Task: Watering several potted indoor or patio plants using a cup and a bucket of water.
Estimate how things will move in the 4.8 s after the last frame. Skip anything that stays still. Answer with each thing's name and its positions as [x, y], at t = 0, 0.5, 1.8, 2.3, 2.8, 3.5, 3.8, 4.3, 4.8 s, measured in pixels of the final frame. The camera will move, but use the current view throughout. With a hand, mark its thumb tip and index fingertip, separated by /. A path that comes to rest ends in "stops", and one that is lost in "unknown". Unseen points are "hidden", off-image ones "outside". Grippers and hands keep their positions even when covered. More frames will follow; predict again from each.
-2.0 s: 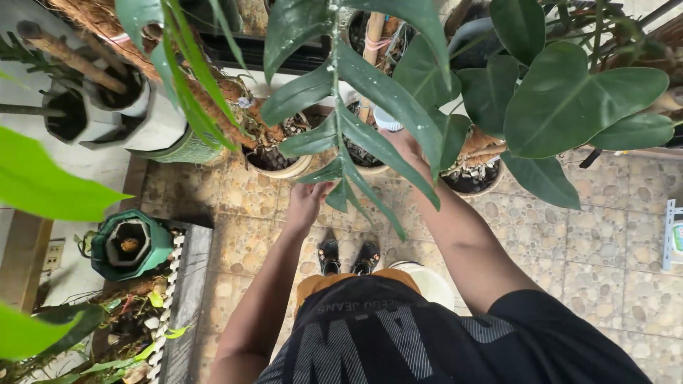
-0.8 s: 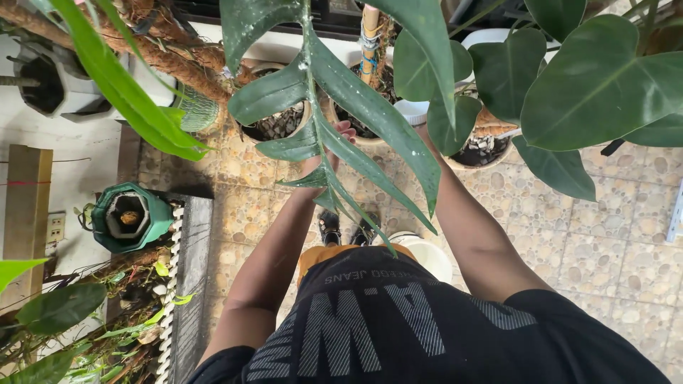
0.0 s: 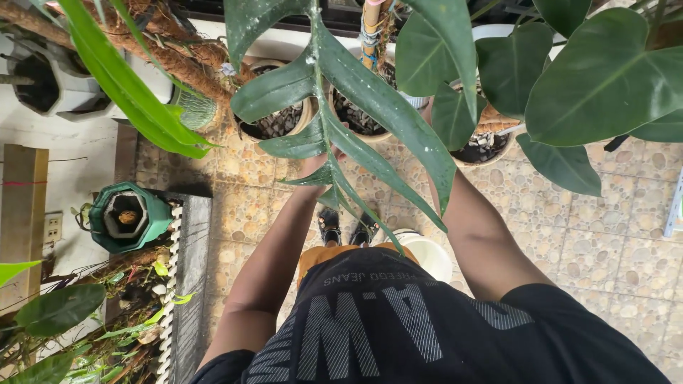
small white plastic cup: [416, 101] hidden [442, 259] [447, 308] [420, 278] [424, 256] [439, 274] [475, 321] [470, 275]
left hand: [342, 138]/[345, 126] [339, 149]/[341, 136] [382, 262]/[386, 247] [425, 305]/[427, 293] [427, 278]/[428, 268] [414, 261]/[416, 254] [426, 281]/[429, 271] [437, 323]/[439, 306] [374, 266]/[375, 246]
right hand: [401, 93]/[419, 72] [393, 102]/[403, 81] [425, 261]/[467, 258] [436, 308]/[465, 313] [414, 277]/[434, 278] [414, 258]/[433, 259] [427, 276]/[451, 277] [457, 322]/[493, 323] [447, 272]/[490, 277]

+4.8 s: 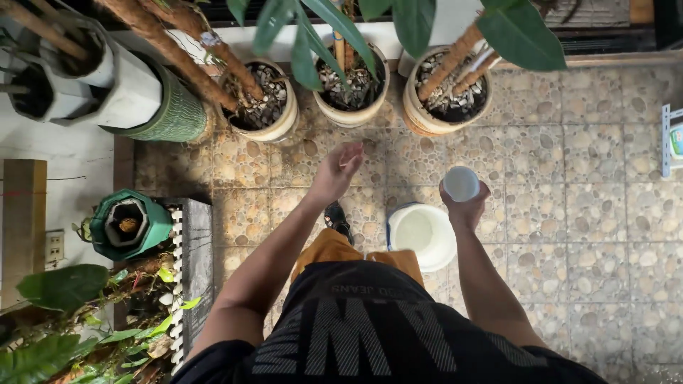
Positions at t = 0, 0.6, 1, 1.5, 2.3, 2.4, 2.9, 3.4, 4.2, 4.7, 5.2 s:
small white plastic cup: [461, 185] [381, 53] [383, 51] [386, 49] [394, 59] [393, 64] [385, 29] [397, 55] [399, 61] [385, 45] [419, 130]
left hand: [361, 158]/[360, 145] [331, 90]/[330, 82] [335, 66]/[331, 62] [348, 60]/[343, 53] [353, 59]/[349, 53] [351, 63]/[347, 56] [339, 63]/[333, 57] [346, 66]/[340, 62] [346, 64]/[340, 60] [331, 93]/[327, 86] [338, 163]/[334, 150]
right hand: [438, 186]/[480, 183] [369, 66]/[377, 41] [367, 15]/outside [365, 31]/[369, 8] [393, 70]/[402, 41] [393, 75]/[401, 46] [381, 64]/[388, 35] [397, 64]/[407, 35] [401, 64]/[417, 39] [389, 63]/[398, 34] [410, 140]/[439, 110]

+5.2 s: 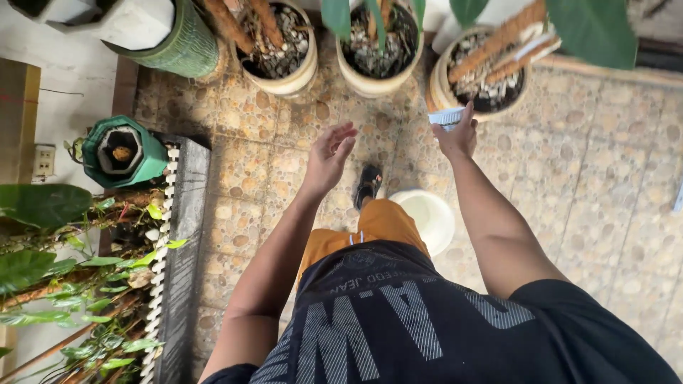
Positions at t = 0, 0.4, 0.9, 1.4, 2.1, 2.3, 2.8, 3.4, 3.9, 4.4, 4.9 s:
small white plastic cup: [446, 118] [437, 218] [440, 259] [412, 239] [415, 208] [421, 209] [466, 241] [632, 280] outside [658, 72] outside
left hand: [352, 140]/[350, 124] [363, 230]/[366, 219] [413, 260]/[415, 249] [401, 248]/[401, 241] [401, 221]/[403, 214] [407, 227]/[409, 219] [446, 271]/[448, 259] [590, 308]/[588, 290] [639, 259]/[626, 239] [667, 152]/[647, 135] outside/[678, 118]
right hand: [433, 128]/[473, 101] [423, 224]/[458, 213] [428, 264]/[459, 254] [406, 240]/[425, 236] [406, 212]/[425, 206] [412, 214]/[431, 208] [451, 243]/[482, 241] [607, 287]/[654, 275] outside [643, 97]/[681, 51] [677, 64]/outside

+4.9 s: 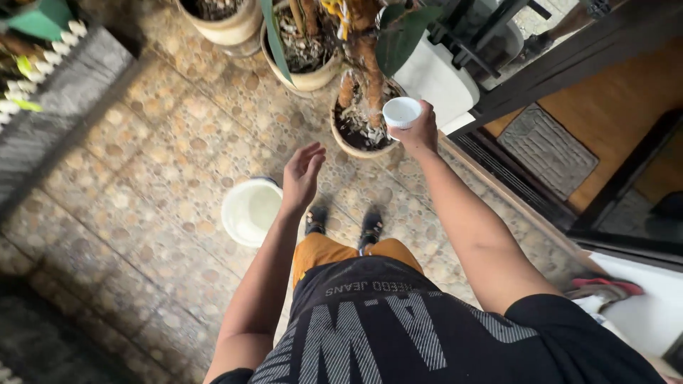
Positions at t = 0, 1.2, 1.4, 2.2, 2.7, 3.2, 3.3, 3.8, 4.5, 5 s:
small white plastic cup: [402, 115] [421, 127] [409, 112] [435, 118] [422, 87] [379, 148] [352, 161] [247, 226] [264, 214] [240, 206]
left hand: [320, 156]/[318, 143] [362, 163]/[357, 150] [362, 170]/[355, 156] [375, 169]/[371, 156] [347, 183]/[341, 170] [265, 233]/[263, 220] [243, 249]/[242, 234] [188, 276]/[187, 267] [226, 241]/[225, 236] [214, 255]/[213, 249]
right hand: [389, 128]/[421, 100] [410, 138]/[437, 106] [402, 129]/[425, 94] [426, 131]/[450, 99] [418, 105]/[435, 64] [368, 153]/[393, 132] [342, 170]/[366, 144] [242, 235]/[252, 206] [263, 221]/[267, 204] [242, 215]/[240, 197]

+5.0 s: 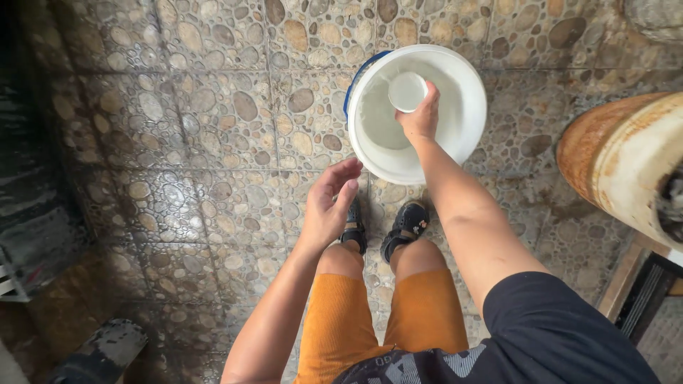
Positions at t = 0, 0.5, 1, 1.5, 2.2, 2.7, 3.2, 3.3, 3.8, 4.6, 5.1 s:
small white plastic cup: [408, 93] [607, 210] outside outside outside outside outside outside outside outside outside
left hand: [353, 182]/[354, 161] outside unknown
right hand: [395, 109]/[426, 81] [542, 228]/outside unknown

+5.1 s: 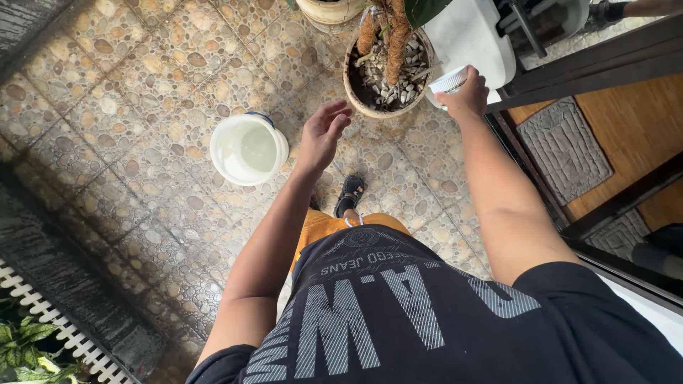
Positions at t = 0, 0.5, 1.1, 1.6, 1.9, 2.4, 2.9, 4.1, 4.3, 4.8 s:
small white plastic cup: [448, 83] [442, 68] [272, 169] [227, 173] [246, 161] [242, 150] [208, 144] [384, 113] [387, 71] [410, 90]
left hand: [344, 115]/[345, 101] [320, 131]/[321, 117] [196, 210]/[199, 196] [188, 206]/[192, 198] [205, 184]/[207, 178] [197, 182]/[197, 177] [171, 197]/[173, 188] [294, 139]/[298, 122] [315, 130]/[318, 113] [341, 120]/[343, 105]
right hand: [435, 97]/[470, 66] [436, 88]/[458, 44] [263, 176]/[281, 143] [221, 182]/[232, 156] [242, 168]/[251, 151] [243, 160]/[247, 143] [209, 155]/[213, 134] [367, 126]/[406, 100] [371, 90]/[411, 57] [392, 106]/[434, 76]

